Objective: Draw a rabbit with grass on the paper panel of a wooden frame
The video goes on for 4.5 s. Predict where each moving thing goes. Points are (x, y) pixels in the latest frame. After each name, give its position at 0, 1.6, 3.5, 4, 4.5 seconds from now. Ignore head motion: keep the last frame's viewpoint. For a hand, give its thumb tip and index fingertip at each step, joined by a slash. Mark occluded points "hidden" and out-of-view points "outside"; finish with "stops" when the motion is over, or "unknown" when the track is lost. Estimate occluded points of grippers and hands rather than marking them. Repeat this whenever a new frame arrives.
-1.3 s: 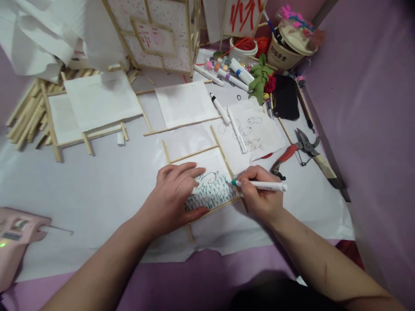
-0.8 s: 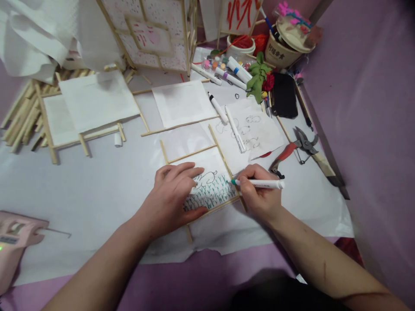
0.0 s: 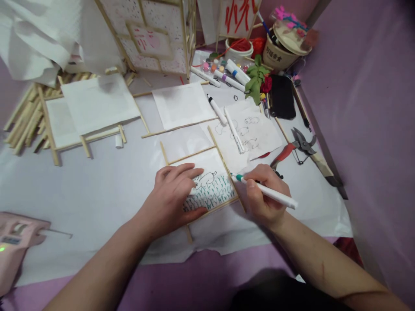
white marker with green tip: (266, 191) (245, 175) (241, 169) (242, 169) (244, 170)
right hand: (249, 180)/(244, 184) (244, 177)/(237, 164) (239, 171)/(233, 161) stops

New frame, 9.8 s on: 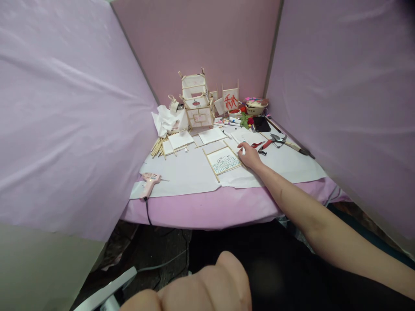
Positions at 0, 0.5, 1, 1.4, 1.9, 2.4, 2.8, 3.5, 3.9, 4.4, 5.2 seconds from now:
small white marker cap: hidden hidden (79, 287) (174, 181) (179, 185) (183, 187) (155, 195) (146, 195) (151, 190) (147, 180) (195, 195)
pink hot glue gun: (150, 182) (150, 182) (150, 182) (150, 182) (150, 182) (150, 182) (150, 182) (152, 182) (155, 178) stops

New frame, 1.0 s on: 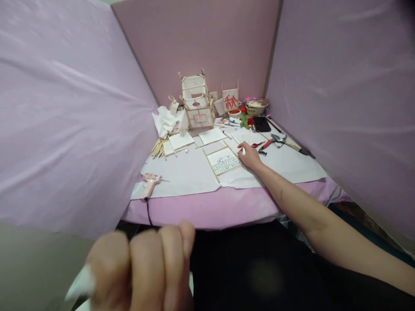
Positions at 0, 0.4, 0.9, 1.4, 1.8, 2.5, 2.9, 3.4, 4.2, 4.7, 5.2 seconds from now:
small white marker cap: (80, 284) (175, 181) (179, 186) (184, 187) (155, 195) (147, 195) (152, 190) (148, 181) (196, 195) stops
pink hot glue gun: (151, 182) (151, 182) (151, 182) (151, 182) (151, 182) (152, 182) (155, 178) stops
left hand: (171, 218)/(165, 239) (190, 177)/(181, 182) (191, 181)/(185, 186) (196, 179)/(189, 187) (167, 188)/(162, 193) (149, 198)/(147, 190) (152, 195)/(152, 186) (157, 183)/(151, 179) (211, 194)/(201, 198) stops

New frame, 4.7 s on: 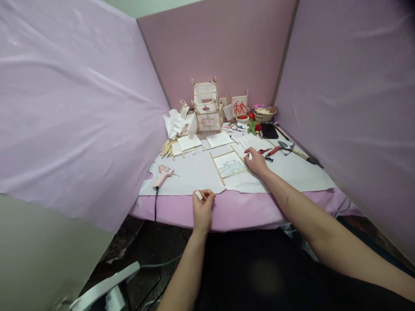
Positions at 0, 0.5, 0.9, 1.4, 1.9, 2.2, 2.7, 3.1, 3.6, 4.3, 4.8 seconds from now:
small white marker cap: (199, 195) (199, 194) (200, 197) (200, 196) hidden hidden hidden hidden hidden hidden (209, 206)
left hand: (213, 192)/(203, 197) (215, 194)/(204, 196) (207, 191)/(205, 201) (197, 190)/(204, 200) (208, 190)/(208, 192) (208, 190)/(209, 190) (208, 190)/(206, 193) (207, 189)/(206, 198) (210, 192)/(205, 195) (208, 191)/(206, 200) (205, 191)/(209, 205)

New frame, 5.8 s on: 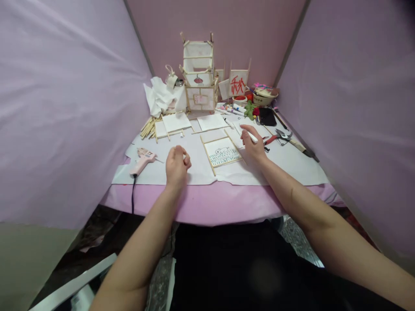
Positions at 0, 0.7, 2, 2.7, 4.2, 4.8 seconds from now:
white marker with green tip: (250, 136) (224, 130) (233, 129) stops
left hand: (182, 142)/(185, 154) (207, 146)/(205, 139) (208, 150)/(209, 145) (207, 149)/(209, 149) (207, 152)/(211, 148) (206, 149)/(206, 140)
right hand: (244, 131)/(239, 130) (219, 129)/(221, 132) (226, 129)/(226, 130) (225, 132)/(225, 133) (223, 130)/(224, 133) (223, 129)/(224, 131)

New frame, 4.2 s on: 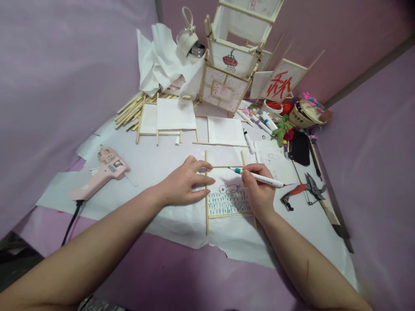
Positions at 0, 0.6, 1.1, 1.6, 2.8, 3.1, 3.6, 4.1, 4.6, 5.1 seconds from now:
left hand: (208, 190)/(215, 184) (207, 184)/(213, 169) (205, 182)/(213, 169) (205, 183)/(212, 170) (206, 182)/(214, 169) (205, 183)/(213, 169) (206, 186)/(212, 169) (208, 186)/(212, 168) (205, 182)/(212, 167) (201, 178)/(210, 165)
right hand: (244, 170)/(244, 172) (247, 169)/(245, 171) (243, 168)/(242, 170) (245, 170)/(243, 171) (246, 169)/(245, 171) (246, 171)/(245, 172) (240, 178)/(239, 176) (242, 176)/(241, 177) (240, 176)/(239, 177) (239, 177)/(238, 179)

